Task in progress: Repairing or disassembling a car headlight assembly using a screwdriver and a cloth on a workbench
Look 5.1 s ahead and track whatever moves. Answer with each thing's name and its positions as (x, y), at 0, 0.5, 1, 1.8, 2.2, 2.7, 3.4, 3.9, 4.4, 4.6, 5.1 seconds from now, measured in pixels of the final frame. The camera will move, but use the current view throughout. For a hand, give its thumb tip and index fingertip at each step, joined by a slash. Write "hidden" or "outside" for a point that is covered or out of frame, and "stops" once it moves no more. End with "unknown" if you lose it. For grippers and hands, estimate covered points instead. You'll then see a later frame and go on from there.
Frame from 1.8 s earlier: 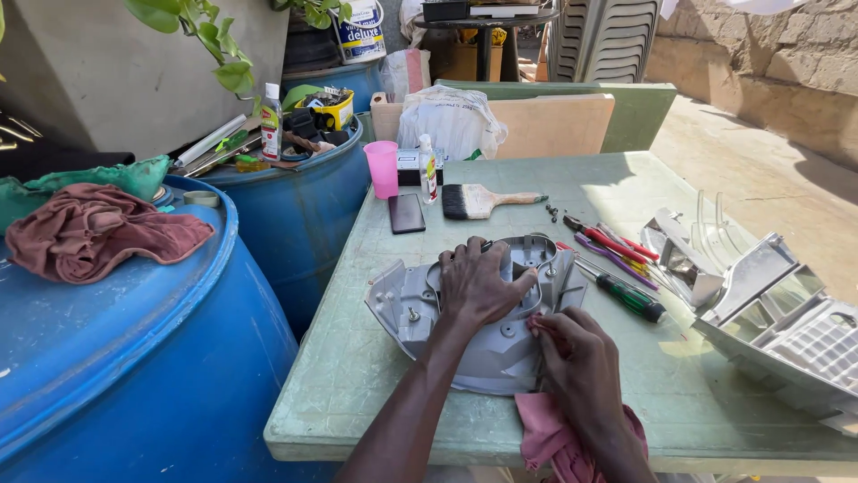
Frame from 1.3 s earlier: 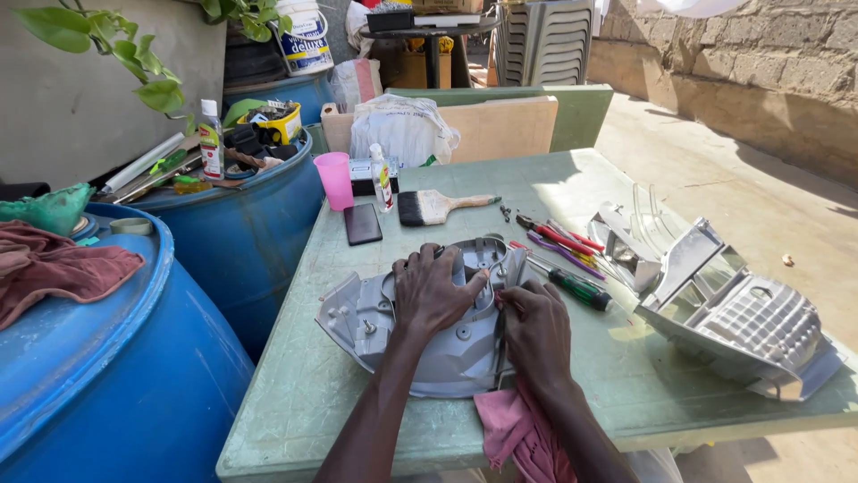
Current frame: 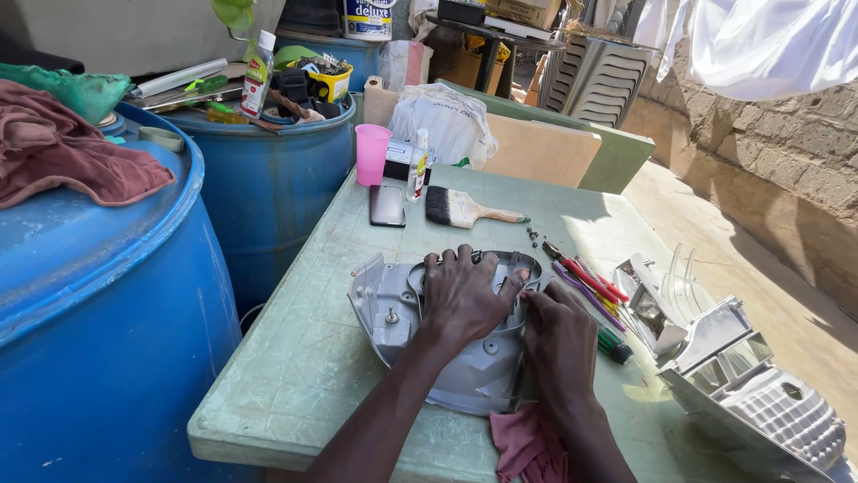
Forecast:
grey plastic lamp housing: (449, 326) (462, 328) (462, 327) (498, 277) (502, 280) (499, 276) (504, 272) (503, 273) (508, 270) (500, 277) (508, 280)
pink cleaning cloth: (528, 443) (559, 417) (550, 408) (538, 442) (536, 450) (527, 457) (501, 432) (473, 437) (466, 438) (487, 452) (497, 448)
left hand: (526, 271)/(492, 271) (527, 273)/(497, 238) (421, 321)/(398, 299) (438, 222)/(436, 221) (430, 227)/(433, 224) (430, 227)/(430, 223) (434, 228)/(433, 241) (432, 230)/(428, 235) (428, 232)/(430, 239) (428, 236)/(427, 235) (432, 234)/(433, 245)
right hand: (525, 305)/(523, 308) (560, 320)/(552, 313) (545, 311)/(532, 303) (529, 339)/(523, 319) (508, 352)/(503, 323) (510, 369)/(506, 321) (506, 349)/(500, 312) (490, 361)/(492, 315) (483, 341)/(478, 281) (513, 381)/(486, 306) (502, 368)/(490, 310)

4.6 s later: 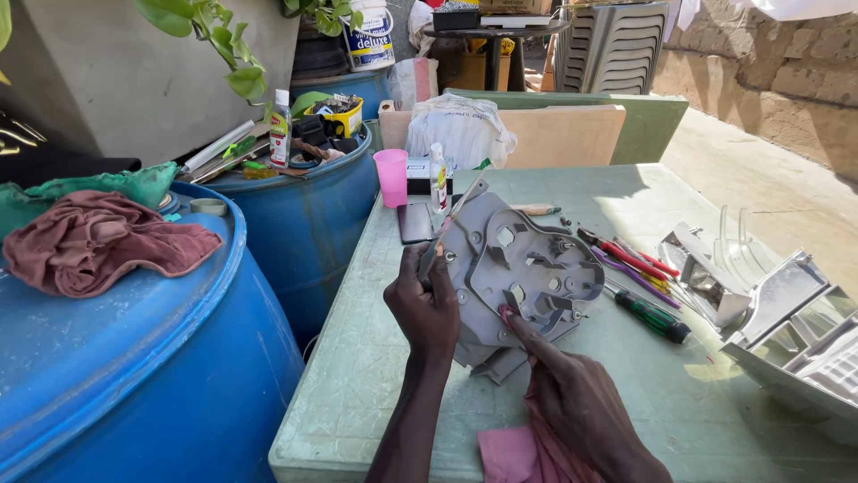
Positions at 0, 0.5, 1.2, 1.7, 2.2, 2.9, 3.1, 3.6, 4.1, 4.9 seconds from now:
grey plastic lamp housing: (513, 279) (523, 280) (519, 274) (520, 275) (530, 273) (534, 277) (535, 278) (524, 277) (523, 275) (509, 285)
pink cleaning cloth: (530, 451) (539, 446) (502, 427) (496, 357) (486, 380) (493, 403) (502, 403) (501, 384) (507, 383) (539, 348)
left hand: (437, 252)/(438, 250) (441, 249)/(445, 259) (437, 251)/(440, 255) (432, 255)/(438, 256) (434, 265)/(446, 269) (439, 262)/(453, 268) (438, 261)/(445, 277) stops
right hand: (547, 378)/(508, 308) (533, 367)/(512, 311) (495, 341)/(488, 255) (492, 365)/(474, 272) (470, 313)/(452, 226) (471, 315)/(471, 232) (474, 310)/(464, 232) (470, 284)/(458, 223) (484, 297)/(483, 226) (533, 247)/(519, 219)

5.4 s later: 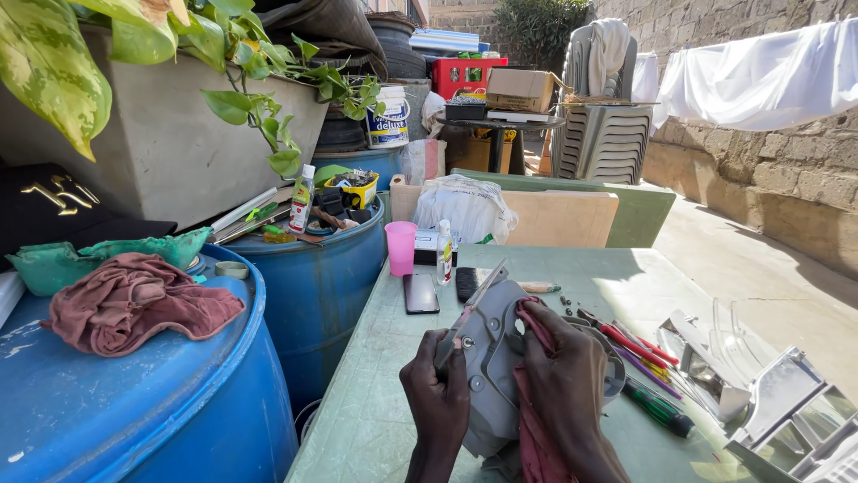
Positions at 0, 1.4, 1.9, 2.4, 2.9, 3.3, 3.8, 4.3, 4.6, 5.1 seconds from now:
grey plastic lamp housing: (526, 365) (527, 369) (526, 368) (524, 366) (529, 367) (534, 365) (535, 370) (528, 370) (525, 334) (582, 299)
pink cleaning cloth: (536, 436) (563, 438) (565, 434) (553, 432) (552, 461) (558, 471) outside outside outside outside
left hand: (454, 341)/(460, 352) (456, 340)/(462, 348) (457, 339)/(464, 348) (454, 341)/(463, 348) (465, 338)/(467, 348) (459, 336)/(466, 352) (462, 340)/(468, 350) (450, 314)/(454, 306) (505, 239)/(487, 258) (630, 207)/(591, 194)
right hand: (533, 334)/(522, 301) (538, 331)/(527, 307) (546, 338)/(526, 303) (537, 357)/(508, 317) (548, 409)/(520, 360) (555, 396)/(543, 341) (552, 427)/(546, 364) (596, 480)/(576, 441) (657, 458)/(646, 424) (627, 439)/(610, 387)

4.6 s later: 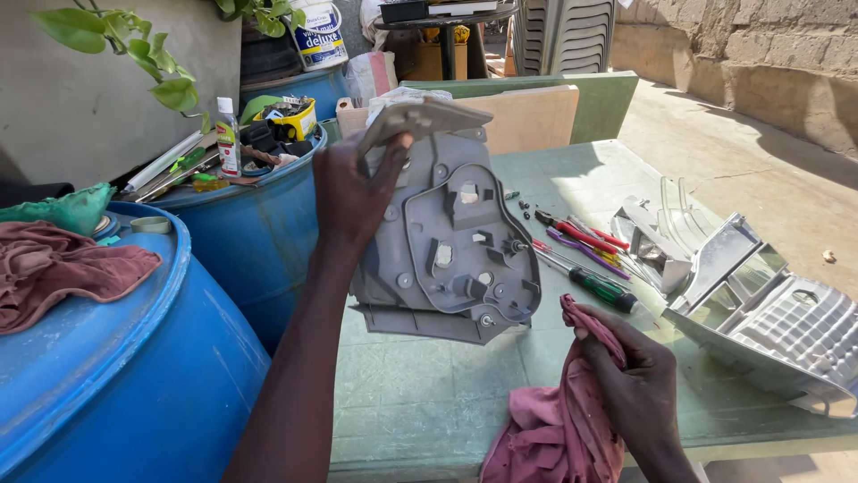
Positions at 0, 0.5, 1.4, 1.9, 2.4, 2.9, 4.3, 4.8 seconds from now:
grey plastic lamp housing: (445, 236) (513, 193) (520, 191) (525, 192) (529, 195) (528, 196) (420, 255) (426, 266)
pink cleaning cloth: (563, 423) (558, 427) (575, 435) (579, 430) (563, 433) (574, 424) (546, 418) (518, 429)
left hand: (406, 136)/(396, 161) (550, 81)/(513, 74) (558, 84)/(525, 76) (569, 80)/(538, 64) (571, 81)/(545, 62) (566, 85)/(536, 62) (358, 175)/(329, 220) (352, 202)/(352, 234)
right hand: (579, 332)/(570, 303) (561, 320)/(543, 275) (560, 328)/(544, 301) (543, 343)/(540, 299) (530, 359)/(539, 297) (536, 365)/(540, 299) (554, 330)/(515, 331) (527, 354)/(526, 357)

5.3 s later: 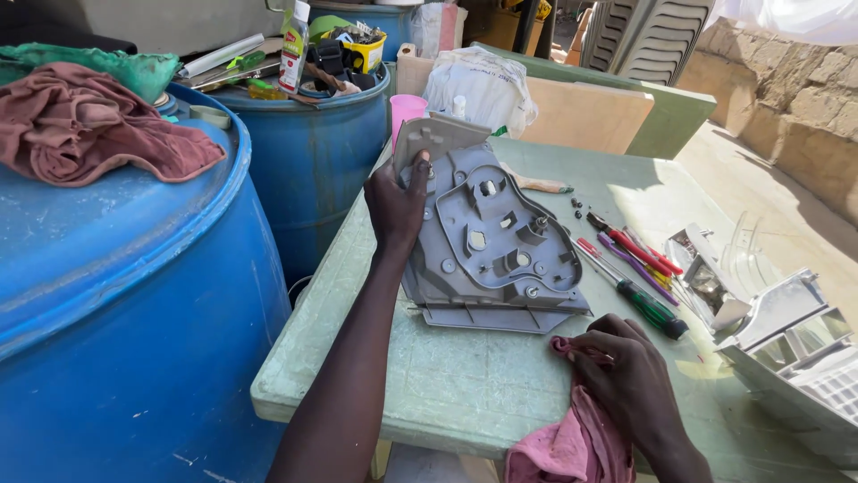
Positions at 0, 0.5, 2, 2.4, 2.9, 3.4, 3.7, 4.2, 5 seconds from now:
grey plastic lamp housing: (488, 231) (492, 237) (493, 234) (491, 233) (491, 231) (491, 232) (493, 233) (501, 240) (556, 242)
pink cleaning cloth: (576, 437) (598, 415) (598, 415) (598, 415) (598, 415) (588, 416) (588, 409) (588, 416) (614, 387)
small red-handled screwdriver: (594, 255) (594, 255) (639, 441) (644, 443) (661, 450) (653, 420) (636, 378) (653, 329) (618, 370)
left hand: (423, 154)/(419, 176) (430, 156)/(417, 185) (427, 156)/(422, 169) (425, 156)/(421, 167) (426, 155)/(418, 162) (425, 156)/(422, 168) (427, 153)/(423, 171) (437, 155)/(434, 161) (517, 152)/(491, 97)
right hand: (567, 353)/(564, 346) (632, 263)/(625, 258) (604, 406)/(600, 406) (616, 408)/(602, 401) (630, 415)/(620, 414) (614, 381)/(606, 377) (599, 351)/(590, 357) (617, 316)/(604, 325) (601, 350)/(606, 362)

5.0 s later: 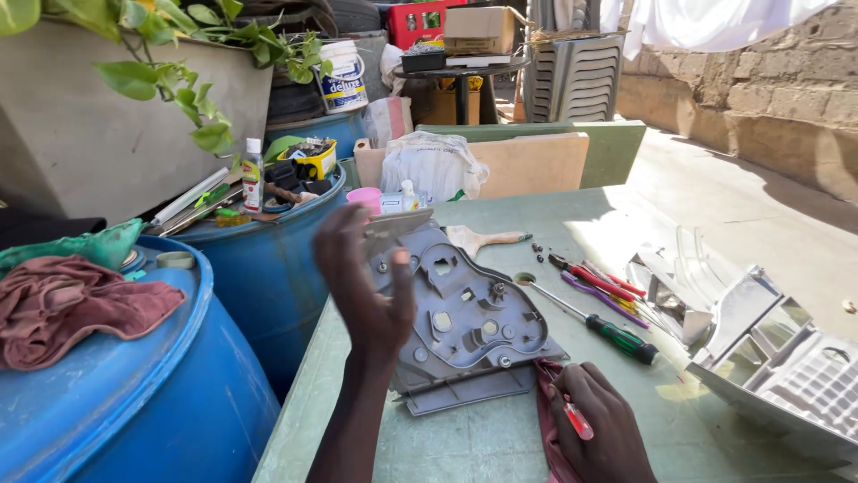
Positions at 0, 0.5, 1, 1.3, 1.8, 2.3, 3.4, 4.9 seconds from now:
pink cleaning cloth: (552, 432) (564, 469) (552, 477) (551, 481) outside outside outside (529, 460)
small red-handled screwdriver: (571, 411) (591, 387) (581, 371) (587, 380) (579, 396) (547, 454) (546, 454) (659, 405)
left hand: (397, 252)/(372, 210) (515, 279)/(484, 287) (514, 282)/(491, 293) (510, 278)/(492, 294) (510, 277)/(499, 287) stops
right hand: (556, 393)/(563, 404) (565, 373)/(556, 375) (550, 363)/(537, 371) (556, 366)/(540, 377) (539, 383)/(532, 379) (515, 418)/(495, 408) (516, 419)/(503, 396) (587, 380)/(580, 391)

